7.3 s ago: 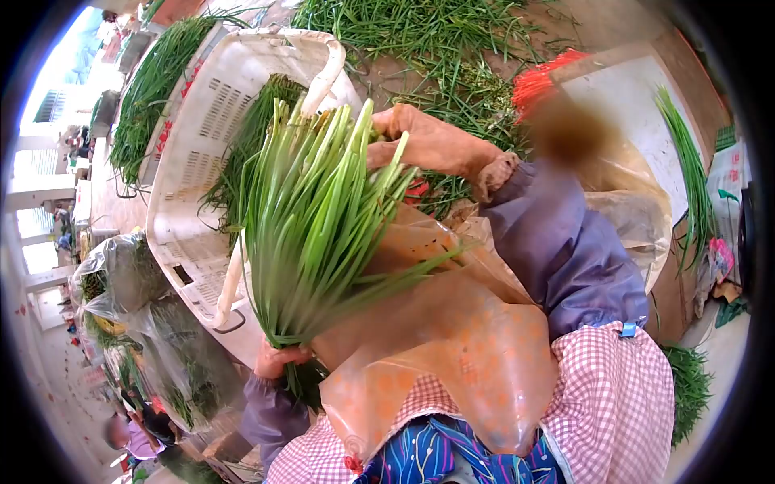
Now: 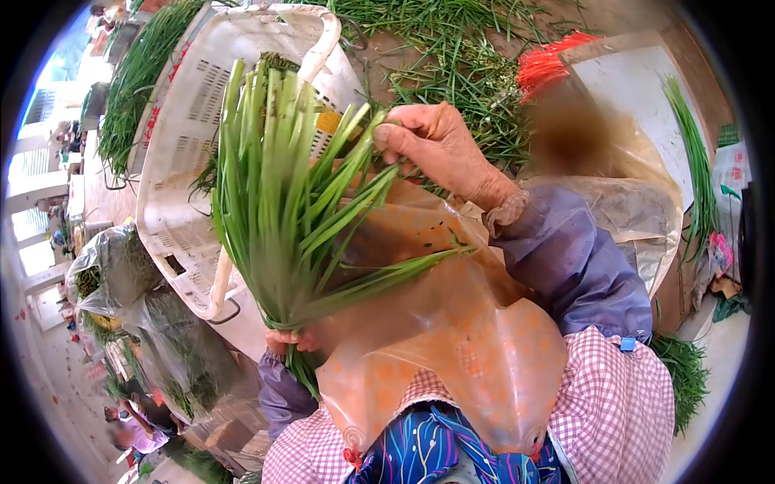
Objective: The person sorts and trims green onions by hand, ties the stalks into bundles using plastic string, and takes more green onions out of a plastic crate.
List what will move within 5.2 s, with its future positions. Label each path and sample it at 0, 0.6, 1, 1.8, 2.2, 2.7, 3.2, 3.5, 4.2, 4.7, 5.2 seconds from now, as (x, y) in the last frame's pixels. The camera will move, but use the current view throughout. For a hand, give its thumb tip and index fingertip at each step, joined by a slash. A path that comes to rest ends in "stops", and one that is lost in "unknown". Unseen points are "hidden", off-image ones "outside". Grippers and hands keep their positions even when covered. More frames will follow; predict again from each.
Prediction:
bunch of green onions: hidden hidden (285, 212) (297, 220) (301, 223) (319, 219) (327, 214) (315, 231) (343, 238) (360, 258) (374, 257)
right hand: (381, 134)/(385, 152) (367, 155)/(366, 168) (459, 97)/(462, 96) (345, 291)/(314, 283) (450, 75)/(435, 90) (372, 141)/(360, 135) (434, 82)/(423, 65) (344, 188)/(342, 180) (383, 153)/(387, 137) (388, 177)/(367, 130) (414, 25)/(410, 48)

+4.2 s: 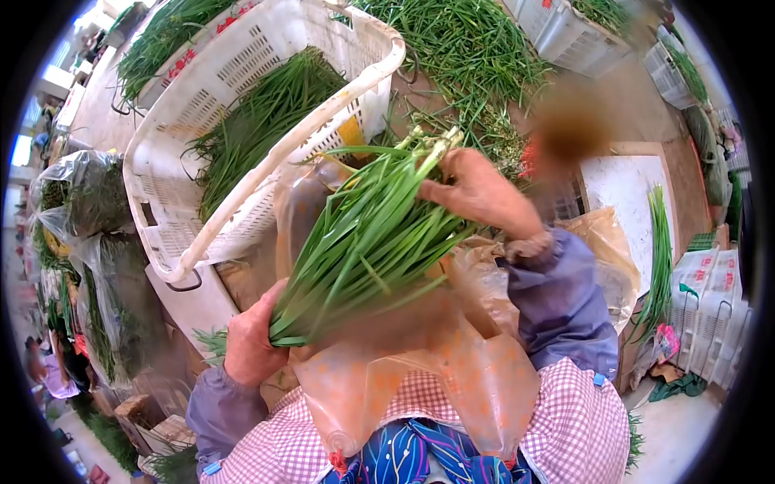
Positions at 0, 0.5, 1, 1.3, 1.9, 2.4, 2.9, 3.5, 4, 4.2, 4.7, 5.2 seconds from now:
bunch of green onions: (361, 242) (364, 266) (377, 268) (374, 267) (377, 276) (380, 284) (365, 301) (370, 306) (376, 307) (374, 301) (413, 204) (368, 238)
left hand: (289, 327)/(288, 279) (293, 334)/(291, 279) (296, 341)/(290, 281) (307, 343)/(296, 283) (302, 348)/(300, 289) (303, 347)/(310, 300) (298, 340)/(318, 296) (301, 340)/(334, 306) (305, 329)/(348, 299) (307, 310)/(367, 286) (302, 163)/(413, 163) (260, 288)/(288, 258)
right hand: (424, 180)/(426, 168) (424, 201)/(416, 156) (491, 90)/(479, 106) (488, 187)/(479, 138) (548, 107)/(530, 113) (455, 170)/(453, 187) (428, 255)/(406, 226) (418, 222)/(424, 205) (414, 238)/(417, 236) (416, 255)/(418, 245) (495, 128)/(480, 140) (534, 138)/(531, 123)

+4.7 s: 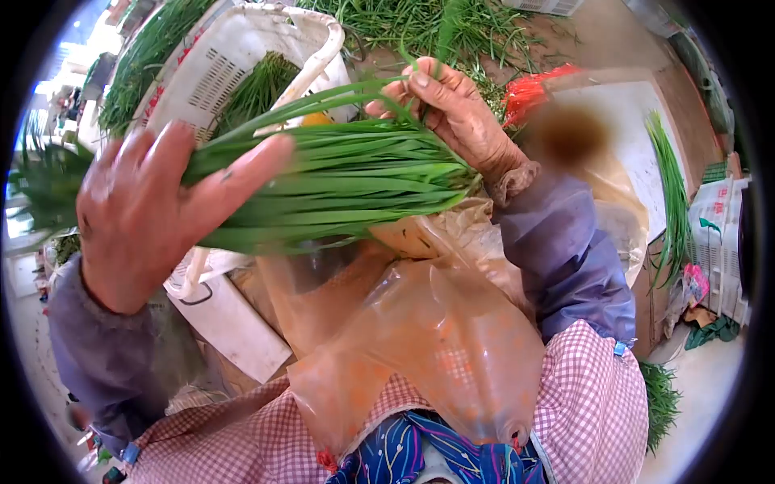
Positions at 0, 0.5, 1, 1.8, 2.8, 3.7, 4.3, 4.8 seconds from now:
bunch of green onions: (309, 181) (331, 220) (339, 222) (334, 199) (338, 222) (342, 233) (304, 184) (287, 171)
left hand: (208, 176)/(285, 145) (242, 287)/(256, 255) (261, 296)/(258, 263) (290, 294)/(254, 258) (269, 297)/(271, 268) (274, 296)/(268, 263) (275, 298)/(254, 266) (274, 302)/(269, 295)
right hand: (413, 79)/(401, 97) (485, 80)/(481, 66) (445, 87)/(435, 91) (471, 83)/(461, 85) (333, 100)/(334, 108) (389, 78)/(389, 85) (478, 149)/(459, 133) (428, 187)/(424, 176)

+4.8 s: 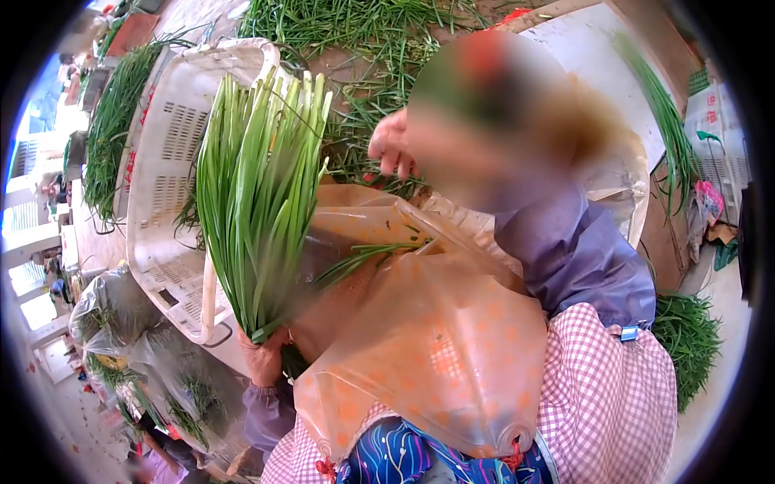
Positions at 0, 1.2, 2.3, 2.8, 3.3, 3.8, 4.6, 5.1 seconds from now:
bunch of green onions: (260, 200) (266, 203) (263, 200) (267, 208) (344, 245) (354, 228) (370, 232) (357, 231)
left hand: (281, 326)/(275, 321) (284, 327)/(274, 316) (288, 329)/(281, 321) (287, 323)/(262, 302) (306, 396)/(296, 352) (317, 238)/(302, 190) (361, 236)/(363, 174) (344, 248)/(337, 181)
right hand: (389, 177)/(387, 166) (326, 150)/(339, 168) (406, 55)/(407, 29) (372, 131)/(355, 149) (376, 110)/(309, 136) (367, 112)/(303, 144) (408, 160)/(415, 156) (511, 2)/(505, 11)

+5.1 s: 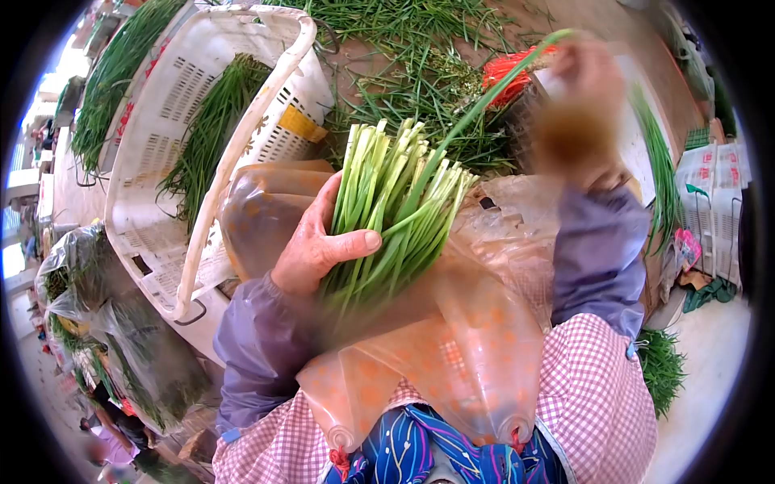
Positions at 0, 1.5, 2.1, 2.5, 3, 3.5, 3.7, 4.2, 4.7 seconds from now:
bunch of green onions: (387, 224) (369, 223) (365, 225) (367, 221) (357, 214) (351, 222) (353, 220) (357, 211) (361, 214)
left hand: (381, 239)/(367, 170) (374, 234)/(356, 168) (355, 232)/(343, 165) (351, 228)/(338, 166) (337, 220)/(332, 167) (331, 222)/(332, 168) (330, 220)/(336, 168) (367, 229)/(344, 166) (349, 219)/(345, 167)
right hand: (567, 47)/(558, 52) (414, 166)/(413, 165) (436, 195)/(415, 216) (435, 148)/(424, 156) (469, 87)/(469, 60) (428, 205)/(421, 205) (494, 125)/(474, 119) (362, 147)/(369, 133) (369, 124)/(368, 134)

